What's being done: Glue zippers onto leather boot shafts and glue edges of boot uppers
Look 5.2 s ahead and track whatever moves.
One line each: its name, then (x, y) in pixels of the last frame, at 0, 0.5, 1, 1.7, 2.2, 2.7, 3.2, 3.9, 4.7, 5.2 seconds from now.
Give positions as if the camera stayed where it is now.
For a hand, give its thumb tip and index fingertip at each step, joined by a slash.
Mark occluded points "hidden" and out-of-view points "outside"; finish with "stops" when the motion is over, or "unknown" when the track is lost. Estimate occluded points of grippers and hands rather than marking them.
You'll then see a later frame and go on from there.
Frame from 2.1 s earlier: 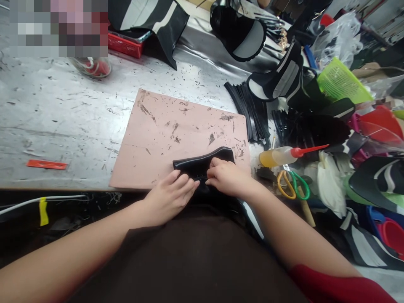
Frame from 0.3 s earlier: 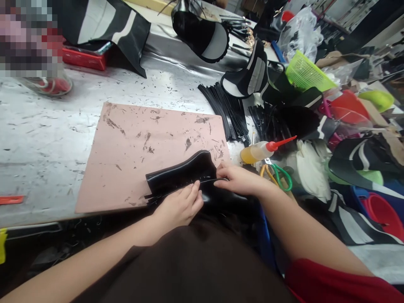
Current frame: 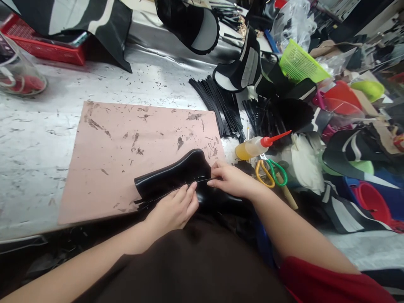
black leather boot upper with zipper: (186, 185) (186, 185) (186, 181) (186, 180) (188, 181) (189, 188) (188, 195) (180, 186) stops
thin yellow marking pen: hidden hidden hidden hidden hidden hidden (306, 138) (183, 201) (183, 201) (187, 201)
left hand: (187, 206)/(195, 195) (201, 203)/(207, 188) (199, 198)/(205, 188) (195, 200)/(205, 188) (182, 198)/(192, 190) (162, 213)/(174, 202) (161, 221)/(165, 206) stops
right hand: (209, 182)/(214, 186) (211, 180)/(218, 182) (217, 177)/(224, 181) (252, 174)/(259, 176) (258, 145)/(255, 144) (244, 140)/(246, 132) (305, 133)/(314, 138) (177, 199)/(174, 203) (176, 201)/(174, 206) (181, 200)/(178, 204)

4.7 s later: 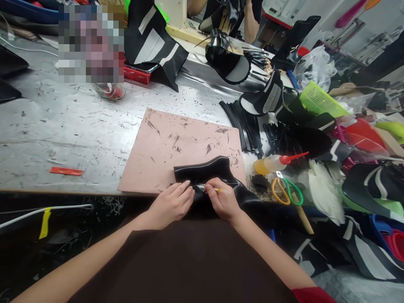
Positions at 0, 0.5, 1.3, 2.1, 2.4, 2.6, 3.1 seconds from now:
black leather boot upper with zipper: (208, 177) (209, 176) (210, 176) (209, 176) (210, 182) (213, 182) (205, 193)
thin yellow marking pen: (213, 188) (217, 188) (216, 187) (217, 188) (253, 181) (245, 159) hidden
left hand: (191, 200)/(194, 193) (192, 200)/(195, 192) (192, 200)/(195, 192) (192, 201)/(196, 193) (192, 207)/(193, 194) (182, 182)/(177, 174) (178, 187)/(194, 192)
right hand: (208, 186)/(205, 191) (212, 185)/(208, 190) (213, 184)/(209, 189) (213, 184)/(210, 190) (247, 174)/(241, 179) (239, 161)/(241, 159) (234, 180)/(226, 177)

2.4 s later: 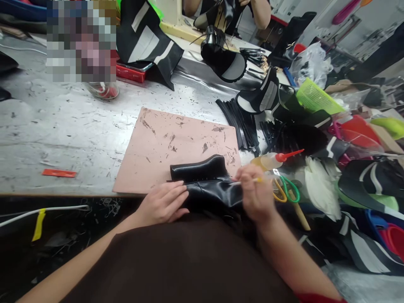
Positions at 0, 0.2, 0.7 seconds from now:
black leather boot upper with zipper: (206, 181) (208, 182) (201, 193)
thin yellow marking pen: (247, 179) (241, 158) hidden
left hand: (187, 207)/(189, 194) (177, 182)/(173, 174) (173, 187)/(189, 192)
right hand: (241, 172)/(236, 178) (235, 160)/(237, 158) (229, 179)/(221, 176)

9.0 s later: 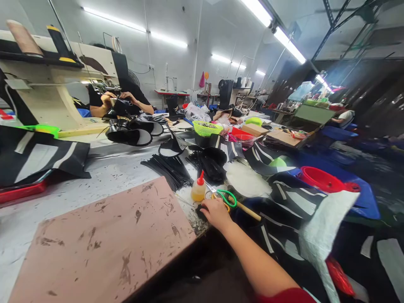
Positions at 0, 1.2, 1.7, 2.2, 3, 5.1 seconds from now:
black zipper: hidden hidden (209, 158) (112, 237) (134, 274) (104, 296)
right hand: (202, 209)/(201, 209) (196, 154)/(197, 155) (202, 145)/(199, 147) (133, 224)/(117, 233) (141, 279)/(131, 279) outside/(4, 228)

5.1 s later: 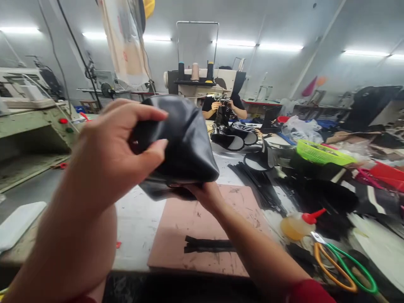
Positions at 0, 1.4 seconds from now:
black leather boot upper with gold buckle: (175, 147) (209, 182)
left hand: (187, 138)/(172, 107) (196, 195)/(194, 189)

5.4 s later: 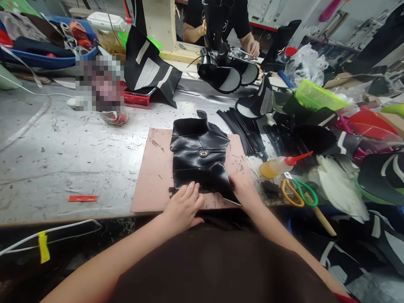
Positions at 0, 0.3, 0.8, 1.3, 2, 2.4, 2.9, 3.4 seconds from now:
black zipper: (196, 192) (203, 190) (202, 187) (200, 186) (203, 185) stops
scissors with yellow and green handles: (295, 189) (295, 189) (295, 189) (295, 189) (295, 189) (300, 187) (247, 214) (240, 211)
left hand: (202, 219)/(200, 195) (206, 219)/(203, 198) (214, 221)/(211, 195) (226, 217)/(219, 193) (226, 213)/(227, 190) (224, 212)/(225, 187) stops
right hand: (225, 182)/(225, 185) (228, 184)/(233, 187) (226, 178)/(232, 181) (227, 177)/(231, 179) (266, 189)/(261, 184) (297, 198)/(304, 182) (241, 214)/(235, 211) (230, 208)/(229, 209)

